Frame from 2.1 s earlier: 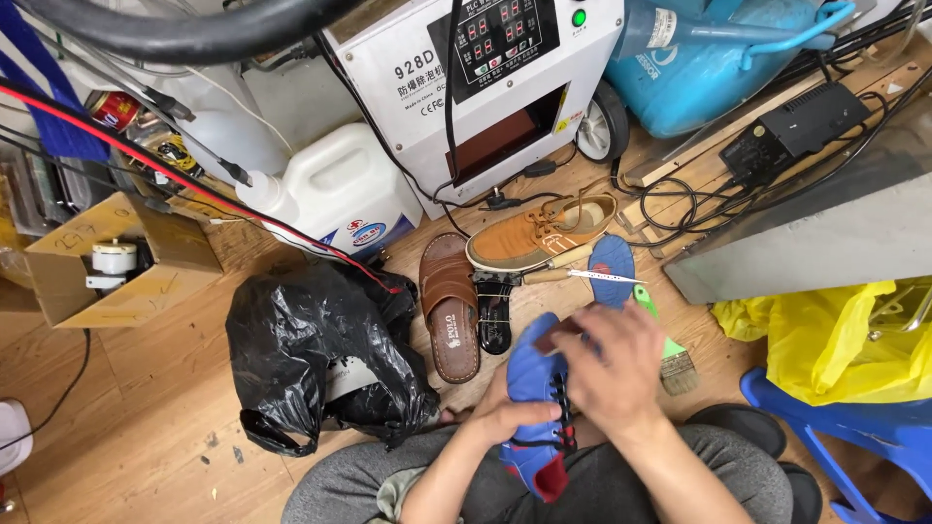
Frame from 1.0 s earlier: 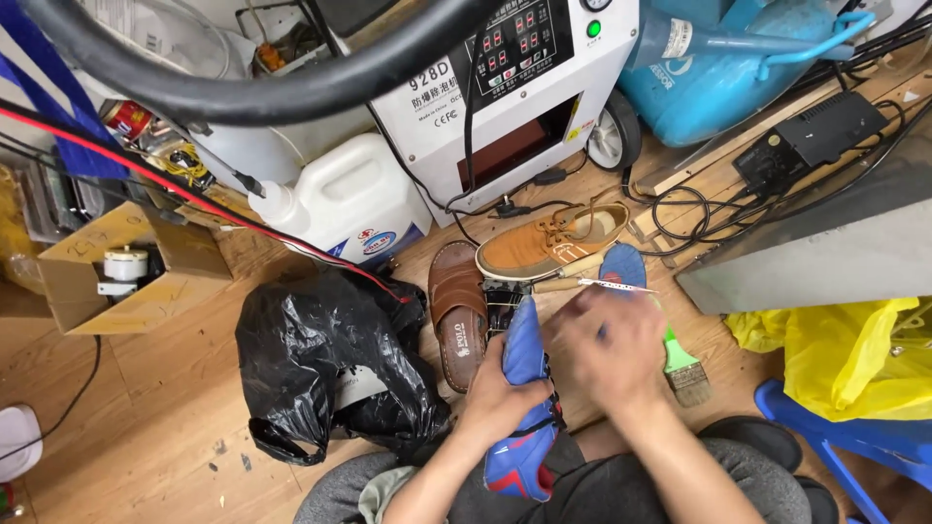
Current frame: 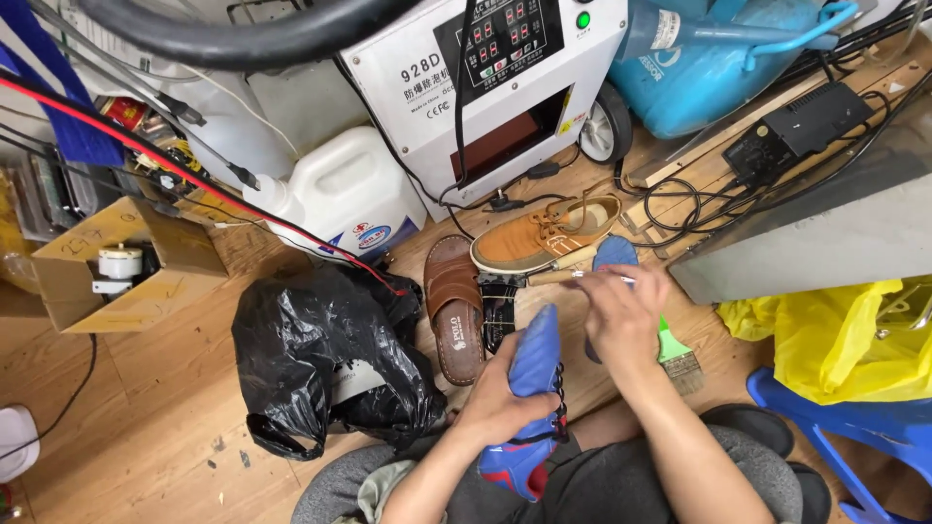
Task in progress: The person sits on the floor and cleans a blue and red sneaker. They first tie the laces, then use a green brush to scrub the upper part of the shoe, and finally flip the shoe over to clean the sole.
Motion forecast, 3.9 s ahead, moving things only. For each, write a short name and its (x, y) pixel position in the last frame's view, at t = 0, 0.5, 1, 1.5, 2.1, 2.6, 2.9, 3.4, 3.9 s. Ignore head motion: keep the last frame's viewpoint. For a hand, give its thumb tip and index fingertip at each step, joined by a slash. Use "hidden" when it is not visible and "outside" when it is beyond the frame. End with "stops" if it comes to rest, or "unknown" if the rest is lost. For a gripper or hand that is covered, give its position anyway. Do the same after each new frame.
blue and red sneaker: (530, 400) (536, 404) (523, 390) (522, 404) (521, 403) (517, 388) (512, 399) (509, 397) (500, 390)
brown sandpaper piece: (574, 284) (576, 291) (560, 331) (565, 300) (562, 325) (579, 314) (575, 319) (582, 325) (549, 354)
left hand: (549, 398)/(530, 340) (552, 411)/(543, 346) (542, 394)/(527, 335) (533, 403)/(540, 354) (528, 405)/(540, 355) (502, 354)/(520, 338) (504, 356)/(519, 308) (501, 356)/(518, 308) (496, 342)/(506, 300)
right hand: (589, 299)/(573, 285) (587, 308)/(572, 291) (574, 331)/(560, 322) (585, 303)/(568, 297) (562, 331)/(553, 323) (593, 320)/(578, 313) (554, 347)/(552, 337) (557, 357)/(557, 352) (539, 403)/(530, 385)

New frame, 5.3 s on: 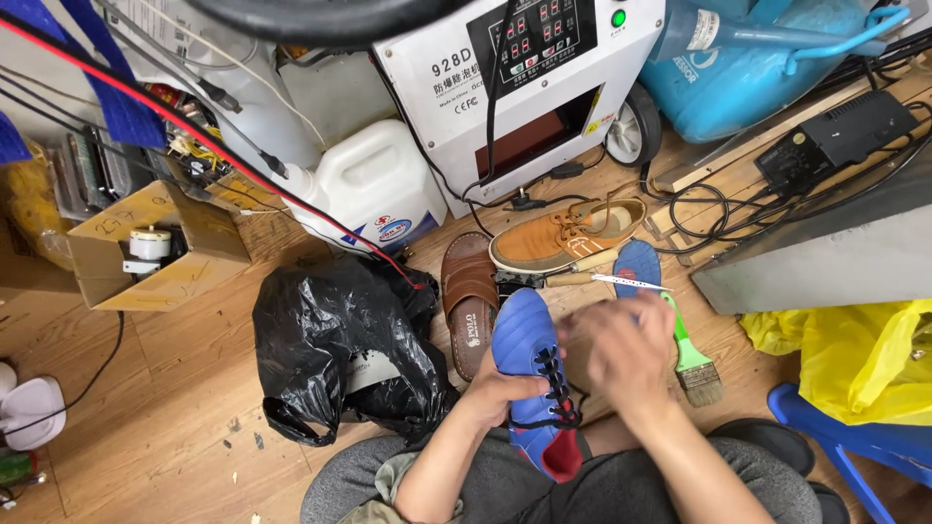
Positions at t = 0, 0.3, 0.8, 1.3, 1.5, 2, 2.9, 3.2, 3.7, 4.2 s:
brown sandpaper piece: (571, 326) (583, 320) (574, 315) (571, 329) (588, 319) (586, 303) (596, 319) (583, 334) (590, 310) (606, 311)
left hand: (541, 390)/(547, 327) (541, 392)/(546, 327) (546, 396)/(553, 332) (550, 399)/(549, 324) (553, 399)/(555, 323) (555, 401)/(553, 321) (553, 398)/(549, 322) (550, 397)/(556, 331) (520, 373)/(537, 324) (520, 344)/(542, 306)
right hand: (580, 326)/(570, 315) (577, 330)/(568, 324) (574, 318)/(568, 317) (560, 355)/(556, 337) (580, 331)/(573, 321) (595, 308)/(584, 300) (591, 336)/(581, 327) (585, 342)/(573, 334) (606, 322)/(591, 305) (578, 338)/(580, 329)

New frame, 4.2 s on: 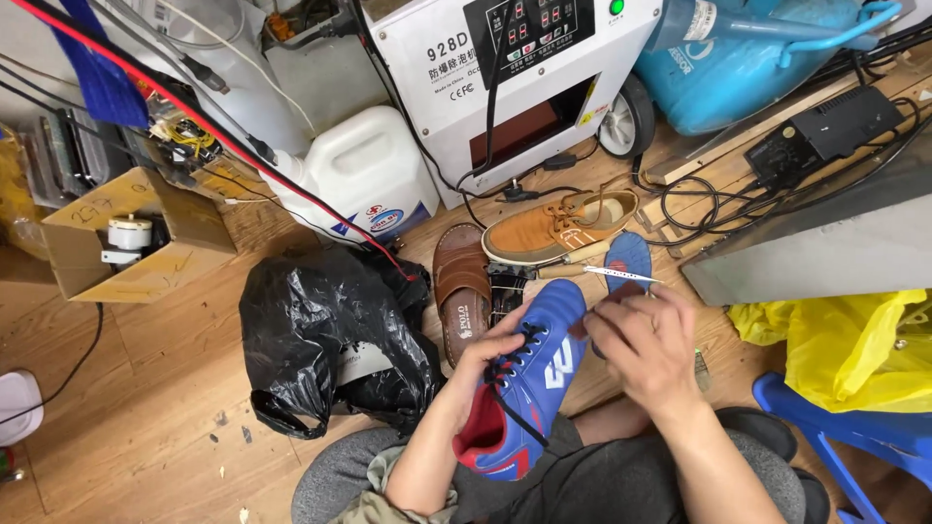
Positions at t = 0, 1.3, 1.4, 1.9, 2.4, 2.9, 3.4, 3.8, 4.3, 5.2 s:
blue and red sneaker: (527, 381) (512, 379) (513, 378) (544, 369) (525, 341) (489, 335) (539, 327) (545, 320) (557, 323) (563, 330)
brown sandpaper piece: (603, 309) (589, 318) (596, 335) (575, 332) (595, 310) (613, 319) stops
left hand: (516, 342)/(538, 304) (523, 366)/(509, 328) (513, 353)/(510, 330) (517, 343)/(543, 315) (492, 315)/(508, 305) (446, 305)/(495, 291) (534, 311)/(509, 277) (547, 354)/(544, 351) (567, 362)/(557, 359) (518, 324)/(535, 322)
right hand: (575, 336)/(577, 327) (599, 332)/(587, 323) (590, 332)/(588, 333) (570, 340)/(569, 344) (598, 317)/(594, 310) (509, 434)/(487, 398) (559, 338)/(563, 302) (560, 332)/(569, 311) (620, 319)/(604, 316) (645, 286)/(623, 282)

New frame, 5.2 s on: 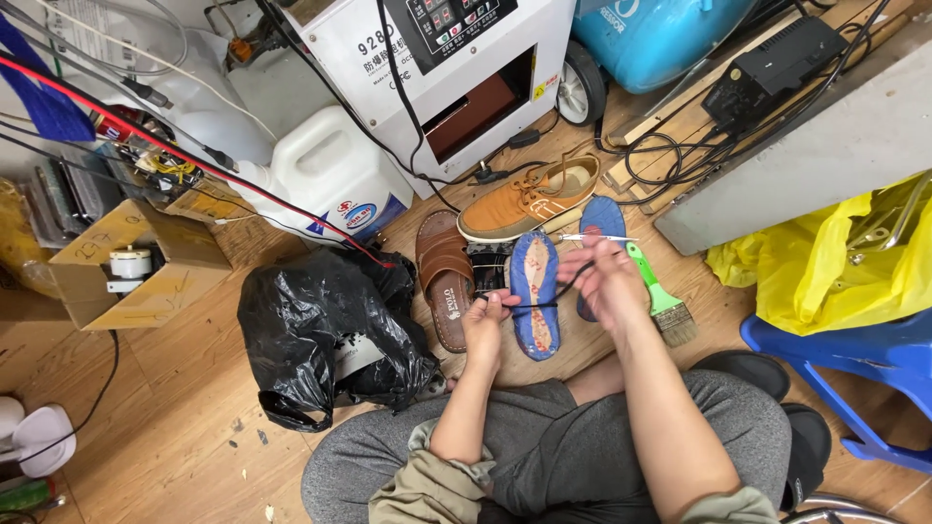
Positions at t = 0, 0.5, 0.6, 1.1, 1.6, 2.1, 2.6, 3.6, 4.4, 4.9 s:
blue and red sneaker: (534, 294) (531, 294) (534, 294) (542, 295) (551, 286) (548, 332) (539, 353) (538, 323) stops
left hand: (493, 295)/(509, 291) (478, 310)/(492, 309) (479, 310)/(492, 310) (487, 311)/(497, 314) (495, 302)/(509, 306) (502, 298)/(511, 308) (526, 318)/(524, 323) (541, 318)/(540, 316) (534, 309)/(532, 307) (536, 318)/(536, 315)
right hand: (605, 241)/(584, 240) (576, 277)/(568, 284) (560, 287)/(562, 299) (570, 306)/(574, 311) (568, 282)/(563, 287) (560, 312)/(565, 314) (571, 343)/(567, 336) (553, 295)/(550, 299) (544, 296)/(541, 297) (545, 313)/(535, 314)

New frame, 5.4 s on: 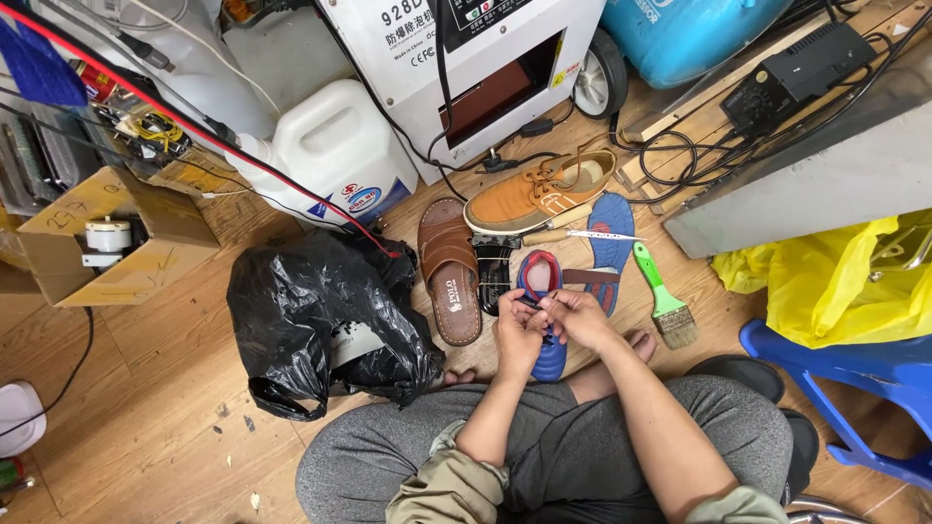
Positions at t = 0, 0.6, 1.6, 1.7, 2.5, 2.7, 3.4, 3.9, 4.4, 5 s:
blue and red sneaker: (542, 316) (550, 314) (551, 310) (556, 310) (543, 312) (531, 311) (501, 313) (503, 309) (482, 314) (485, 328)
brown sandpaper piece: (590, 277) (590, 277) (590, 277) (590, 277) (590, 277) (590, 277) (558, 258) (548, 303) (496, 322) (481, 345)
left hand: (540, 313)/(524, 295) (521, 300)/(535, 306) (530, 311)/(532, 312) (523, 321)/(528, 318) (577, 327)/(536, 302) (560, 327)/(520, 296) (490, 326)/(496, 289) (498, 320)/(467, 261) (464, 299)/(471, 280) (462, 301)/(505, 301)
right hand: (548, 301)/(546, 312) (557, 305)/(565, 315) (555, 318)/(567, 314) (566, 305)/(577, 306) (577, 282)/(571, 299) (589, 274)/(581, 287) (555, 273)/(560, 267) (556, 300)/(551, 310) (517, 336)/(512, 349) (489, 354)/(483, 340)

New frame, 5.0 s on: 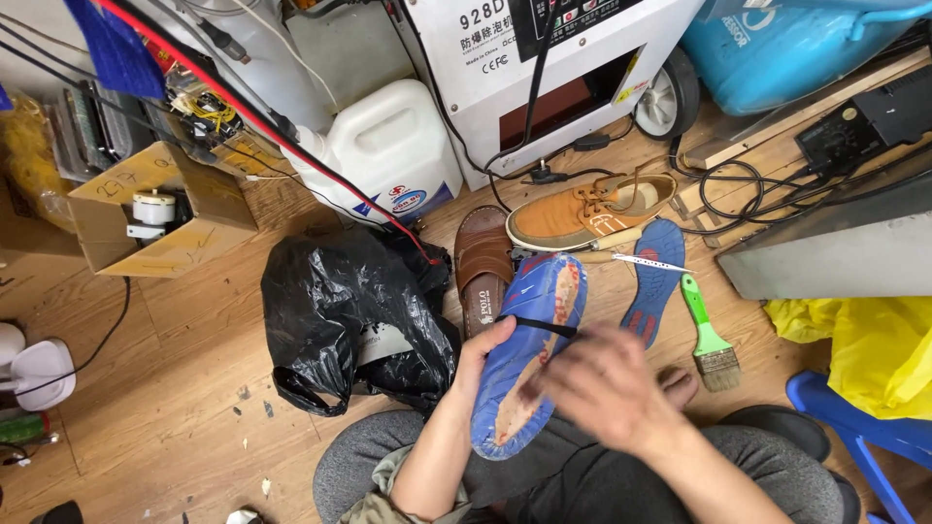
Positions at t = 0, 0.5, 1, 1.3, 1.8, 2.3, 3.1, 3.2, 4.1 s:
blue and red sneaker: (527, 355) (530, 357) (529, 357) (533, 356) (556, 326) (557, 334) (551, 330) stops
brown sandpaper piece: (536, 384) (555, 363) (548, 366) (536, 388) (577, 371) (592, 330) (553, 383) (572, 339) (548, 383)
left hand: (508, 326)/(550, 328) (504, 319)/(550, 329) (505, 319)/(548, 327) (511, 318)/(548, 331) (555, 301)/(553, 286) (558, 304)/(554, 296) (549, 298)/(541, 288) (549, 299)/(541, 290) (537, 291)/(545, 290)
right hand: (536, 390)/(532, 374) (553, 366)/(550, 358) (533, 380)/(538, 365) (527, 386)/(529, 376) (569, 374)/(575, 372) (568, 355)/(573, 356) (542, 388)/(546, 391) (552, 365)/(554, 358) (535, 389)/(533, 393)

